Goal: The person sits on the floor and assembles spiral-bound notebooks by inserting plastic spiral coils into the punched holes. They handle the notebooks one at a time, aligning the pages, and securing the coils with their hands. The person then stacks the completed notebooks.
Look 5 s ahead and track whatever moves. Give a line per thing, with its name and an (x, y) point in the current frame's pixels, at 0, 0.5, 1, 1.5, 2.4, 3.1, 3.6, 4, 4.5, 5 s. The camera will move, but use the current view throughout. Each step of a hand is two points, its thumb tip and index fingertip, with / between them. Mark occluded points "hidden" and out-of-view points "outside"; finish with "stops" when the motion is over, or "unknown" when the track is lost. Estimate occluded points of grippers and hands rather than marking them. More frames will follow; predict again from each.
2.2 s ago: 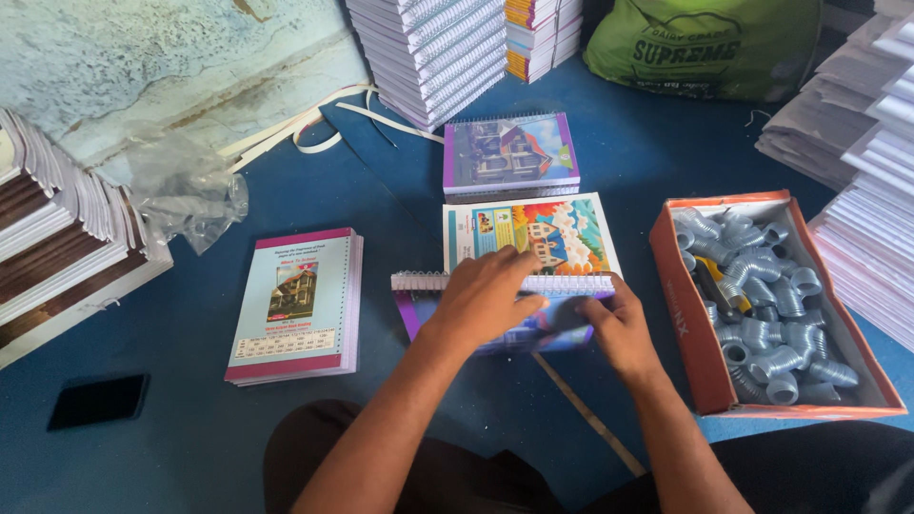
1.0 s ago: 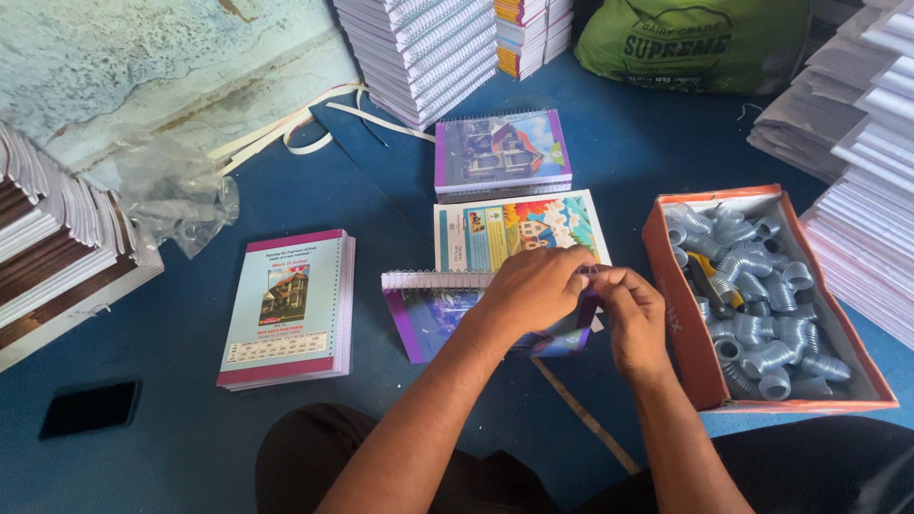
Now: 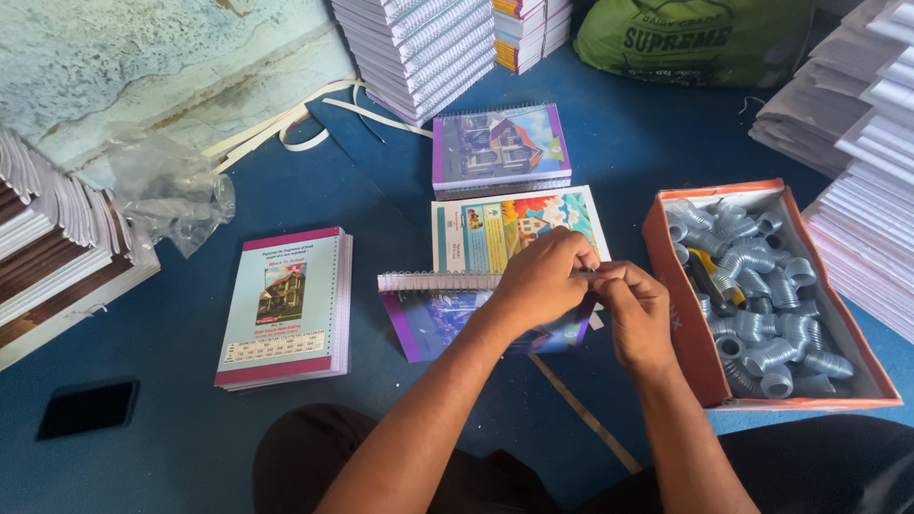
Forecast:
purple spiral notebook with a house cover: (488, 311) (487, 306) (490, 305) (487, 306) (491, 307) (512, 284) (507, 309) (514, 312) (487, 249) (462, 194)
left hand: (585, 276)/(586, 266) (588, 288)/(589, 282) (576, 286)/(591, 259) (579, 279)/(585, 260) (527, 286)/(533, 270) (469, 275)/(458, 254) (447, 325)/(447, 294) (454, 332)/(449, 300) (418, 267)/(408, 233) (406, 214)/(392, 179)
right hand: (604, 282)/(593, 285) (611, 273)/(598, 272) (612, 269)/(603, 272) (608, 265)/(599, 265) (573, 307)/(577, 273) (577, 300)/(573, 259) (548, 315)/(551, 286) (547, 324)/(548, 306) (525, 266)/(542, 224) (504, 205)/(516, 159)

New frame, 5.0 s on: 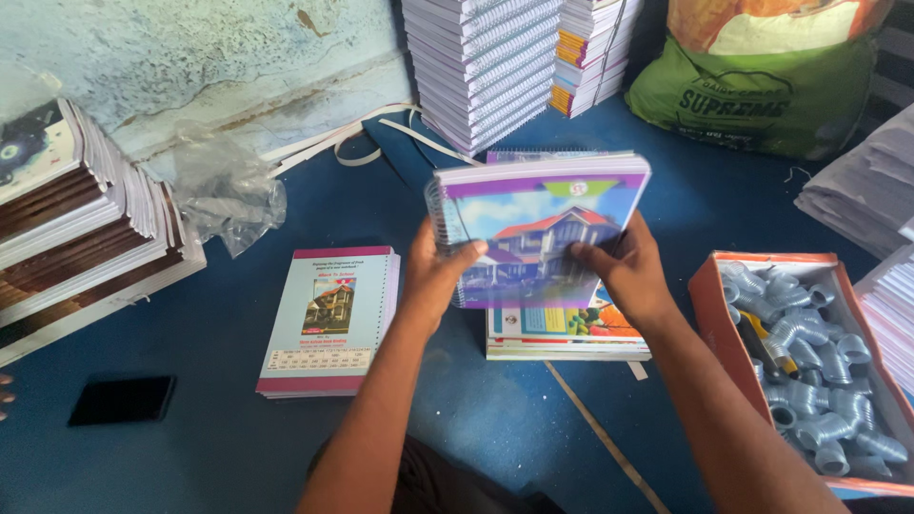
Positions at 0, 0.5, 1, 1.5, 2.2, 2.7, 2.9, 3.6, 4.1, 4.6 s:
purple spiral notebook with a house cover: (536, 233) (539, 244) (539, 236) (550, 240) (553, 318) (552, 326) (552, 328) (576, 326) (608, 291) (617, 302)
left hand: (480, 246)/(467, 210) (491, 262)/(489, 237) (493, 255)/(488, 234) (500, 246)/(491, 224) (519, 320)/(510, 296) (516, 325)/(504, 305) (519, 327)/(507, 307) (430, 276)/(467, 297) (498, 306)/(497, 284) (500, 312)/(501, 296)
right hand: (575, 248)/(590, 205) (575, 263)/(578, 238) (573, 263)/(577, 239) (594, 243)/(593, 224) (581, 291)/(591, 268) (674, 328)/(696, 348) (651, 359)/(630, 374) (665, 336)/(648, 331) (706, 316)/(694, 295) (696, 315)/(686, 302)

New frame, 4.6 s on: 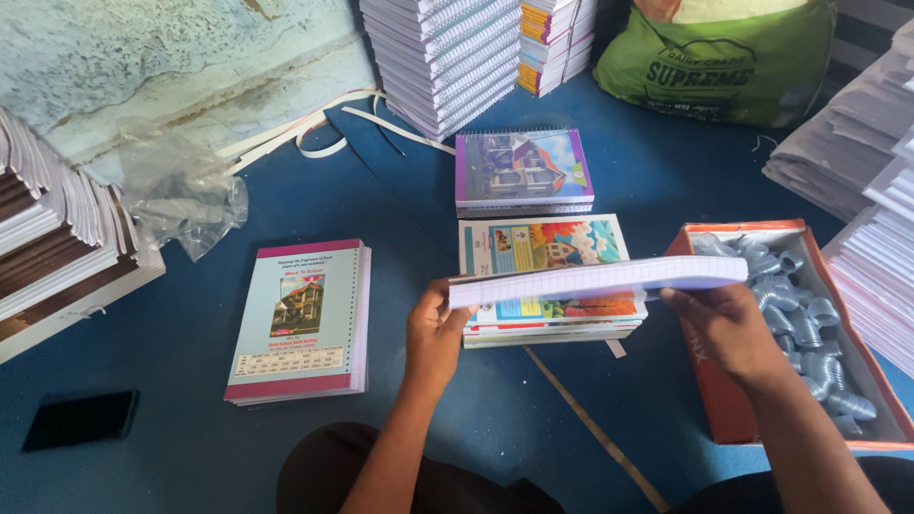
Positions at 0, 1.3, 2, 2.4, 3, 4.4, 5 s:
purple spiral notebook with a house cover: (588, 286) (593, 275) (585, 266) (585, 269) (567, 239) (533, 157) (530, 163)
left hand: (473, 302)/(474, 286) (475, 301)/(474, 280) (472, 289)/(457, 257) (474, 291)/(454, 260) (471, 240)/(467, 228) (480, 159)/(477, 157) (475, 170)/(470, 169)
right hand: (666, 294)/(657, 282) (671, 284)/(667, 269) (668, 278)/(671, 248) (664, 282)/(665, 254) (651, 242)/(646, 231) (590, 158)/(589, 140) (583, 164)/(585, 144)

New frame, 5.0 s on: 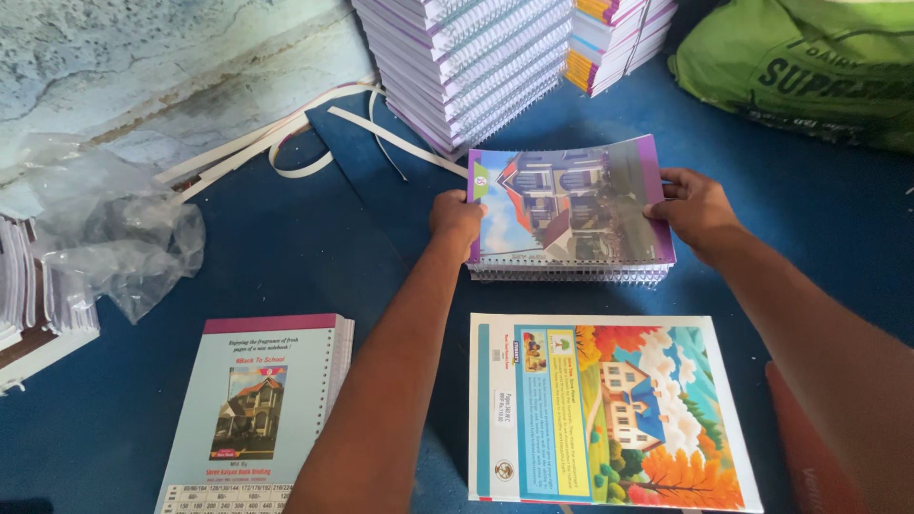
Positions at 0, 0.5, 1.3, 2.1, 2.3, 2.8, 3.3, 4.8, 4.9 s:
purple spiral notebook with a house cover: (568, 206) (563, 205) (558, 201) (554, 227) stops
left hand: (486, 209)/(480, 206) (483, 208)/(475, 200) (478, 207)/(473, 195) (448, 259)/(448, 247) (449, 336)/(452, 321) outside/(502, 457) outside/(492, 453) (323, 508)/(267, 466) (326, 506)/(262, 457)
right hand: (650, 212)/(654, 177) (641, 212)/(646, 181) (634, 206)/(638, 183) (655, 211)/(661, 204) (644, 270)/(652, 251) (671, 470)/(687, 418) outside/(701, 434) (648, 496)/(688, 410) (645, 492)/(685, 408)

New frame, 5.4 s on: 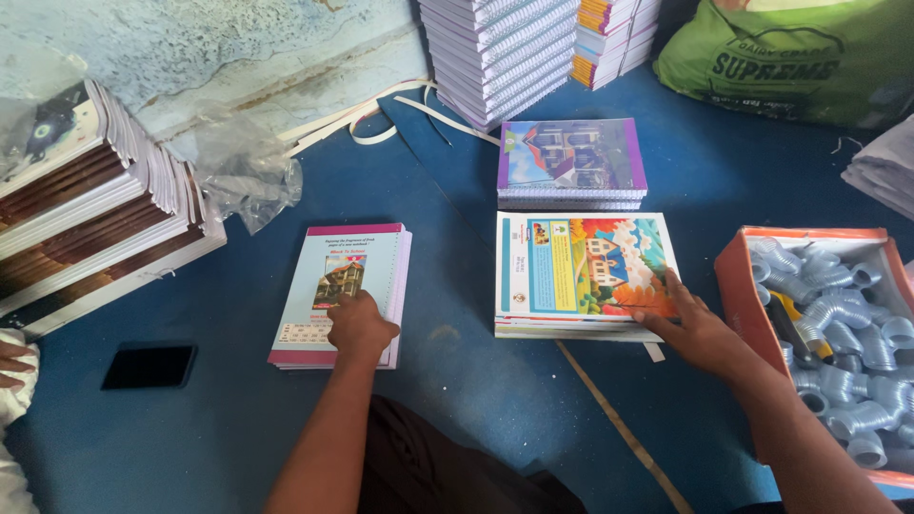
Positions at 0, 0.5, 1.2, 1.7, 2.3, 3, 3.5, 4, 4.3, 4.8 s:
left hand: (393, 332)/(362, 304) (395, 328)/(368, 312) (390, 323)/(371, 314) (393, 321)/(373, 312) (391, 319)/(373, 310) (399, 311)/(374, 307) (396, 309)/(373, 304) (399, 306)/(372, 304) (405, 301)/(374, 302) (407, 277)/(380, 269)
right hand: (638, 317)/(672, 277) (636, 316)/(671, 275) (648, 281)/(667, 257) (509, 286)/(503, 264) (411, 284)/(408, 297) (407, 279)/(403, 304) (404, 275)/(398, 302) (404, 272)/(395, 302) (408, 268)/(388, 304) (413, 260)/(390, 286)

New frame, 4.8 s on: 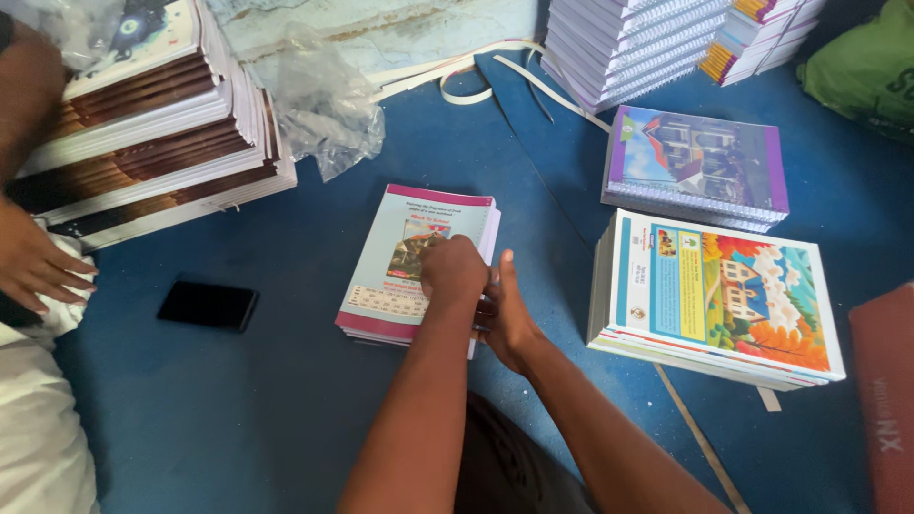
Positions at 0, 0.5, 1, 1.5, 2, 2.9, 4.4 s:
left hand: (492, 270)/(460, 255) (480, 268)/(450, 243) (469, 273)/(450, 256) (485, 281)/(452, 254) (482, 281)/(452, 251) (633, 348)/(622, 293) (652, 337)/(645, 300)
right hand: (514, 256)/(469, 277) (501, 256)/(461, 283) (499, 264)/(458, 289) (557, 237)/(521, 267) (727, 280)/(706, 273) (817, 340)/(840, 314) (866, 361)/(892, 352)

